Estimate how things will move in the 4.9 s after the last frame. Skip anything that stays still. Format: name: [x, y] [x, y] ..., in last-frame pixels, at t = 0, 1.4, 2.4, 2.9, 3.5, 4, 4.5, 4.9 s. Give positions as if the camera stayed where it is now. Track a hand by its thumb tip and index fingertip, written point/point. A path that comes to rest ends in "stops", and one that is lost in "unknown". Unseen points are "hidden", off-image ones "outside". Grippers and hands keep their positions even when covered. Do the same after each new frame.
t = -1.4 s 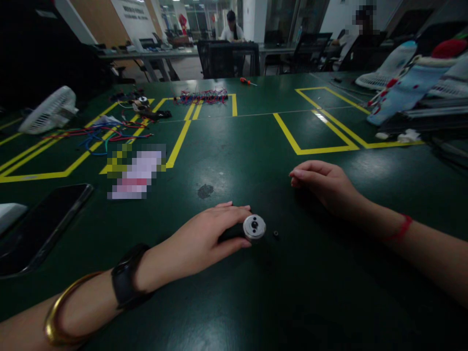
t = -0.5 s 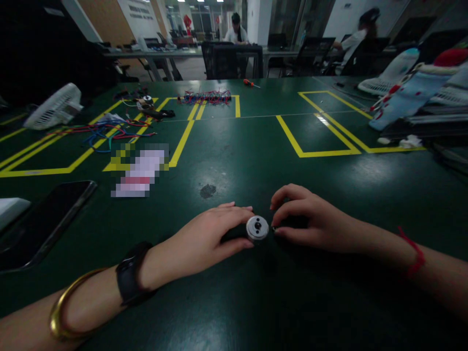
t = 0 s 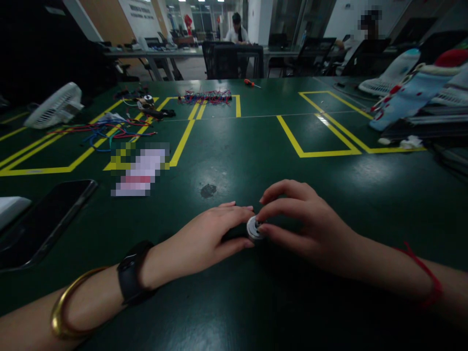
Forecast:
small dark metal nut: [258, 224] [258, 224] [276, 236] [275, 235] [275, 235] [272, 229] [261, 222] [257, 225]
right hand: [265, 227]/[257, 221] [285, 188]/[283, 190] [284, 242]/[277, 237] [285, 225]/[275, 218] [291, 183]/[290, 186] [281, 235]/[275, 232] [270, 230]/[258, 221] [273, 239]/[256, 224]

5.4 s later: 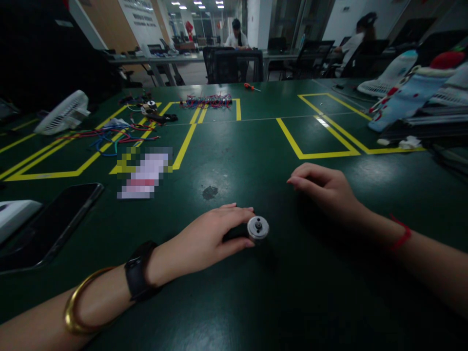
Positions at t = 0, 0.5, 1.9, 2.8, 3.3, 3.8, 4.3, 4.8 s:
small dark metal nut: [258, 225] [258, 225] [275, 236] [277, 236] [277, 236] [259, 224] stops
right hand: [291, 181]/[292, 186] [296, 172]/[294, 177] [281, 239]/[274, 238] [302, 169]/[294, 175] [287, 244]/[277, 233] [267, 228]/[257, 222] [279, 224]/[266, 213] [292, 177]/[288, 181]

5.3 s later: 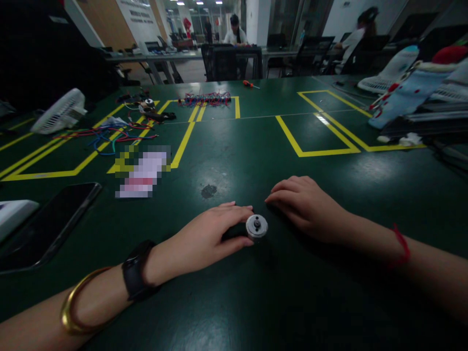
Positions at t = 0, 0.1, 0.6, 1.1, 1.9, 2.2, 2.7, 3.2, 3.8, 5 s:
small dark metal nut: [257, 223] [257, 223] [265, 211] [272, 234] [274, 234] [274, 234] [263, 212] [257, 223] stops
right hand: [279, 206]/[267, 206] [275, 217]/[260, 209] [274, 214]/[266, 208] [279, 236]/[270, 236] [296, 175]/[287, 174] [285, 243]/[276, 225] [269, 218]/[263, 212] [273, 239]/[255, 225] [283, 256]/[263, 226] [269, 223]/[259, 215]

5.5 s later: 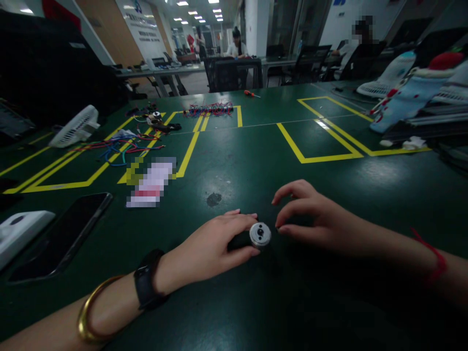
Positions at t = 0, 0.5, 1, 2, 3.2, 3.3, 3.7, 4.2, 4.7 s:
small dark metal nut: [277, 229] [279, 240] [279, 240] [272, 221] [260, 230] [260, 230] [260, 230] [260, 230] [273, 223]
right hand: [283, 233]/[280, 230] [288, 240]/[279, 234] [301, 181]/[301, 184] [279, 225]/[273, 220] [293, 184]/[290, 188] [296, 179]/[294, 183] [295, 181]/[293, 185] [277, 226]/[267, 220] [280, 228]/[275, 225]

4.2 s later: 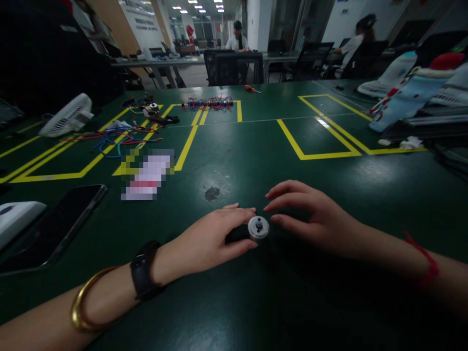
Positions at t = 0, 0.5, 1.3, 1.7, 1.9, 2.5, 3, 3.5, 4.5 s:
small dark metal nut: [259, 224] [272, 217] [278, 235] [278, 235] [278, 235] [276, 234] [258, 227] stops
left hand: [255, 246]/[264, 221] [254, 246]/[263, 220] [253, 247]/[265, 216] [253, 247]/[265, 217] [253, 245]/[265, 217] [254, 245]/[264, 216] [255, 245]/[263, 224] [252, 245]/[261, 217] [256, 248]/[256, 226]
right hand: [276, 221]/[266, 214] [279, 222]/[274, 220] [305, 170]/[303, 177] [314, 160]/[306, 173] [328, 150]/[311, 169] [282, 239]/[277, 233] [266, 236]/[254, 224] [275, 240]/[260, 224] [287, 187]/[282, 181]

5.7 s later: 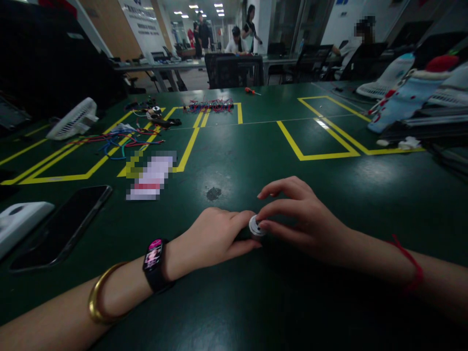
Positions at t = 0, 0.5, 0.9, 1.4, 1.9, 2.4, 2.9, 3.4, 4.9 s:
small dark metal nut: [259, 221] [275, 234] [275, 234] [275, 234] [275, 234] [260, 219] [258, 225] [258, 225] [274, 221]
right hand: [265, 226]/[259, 221] [280, 235]/[273, 233] [288, 210]/[277, 209] [293, 183]/[289, 187] [286, 242]/[276, 229] [267, 222]/[261, 215] [281, 204]/[279, 209] [297, 171]/[292, 178] [279, 223]/[274, 221]

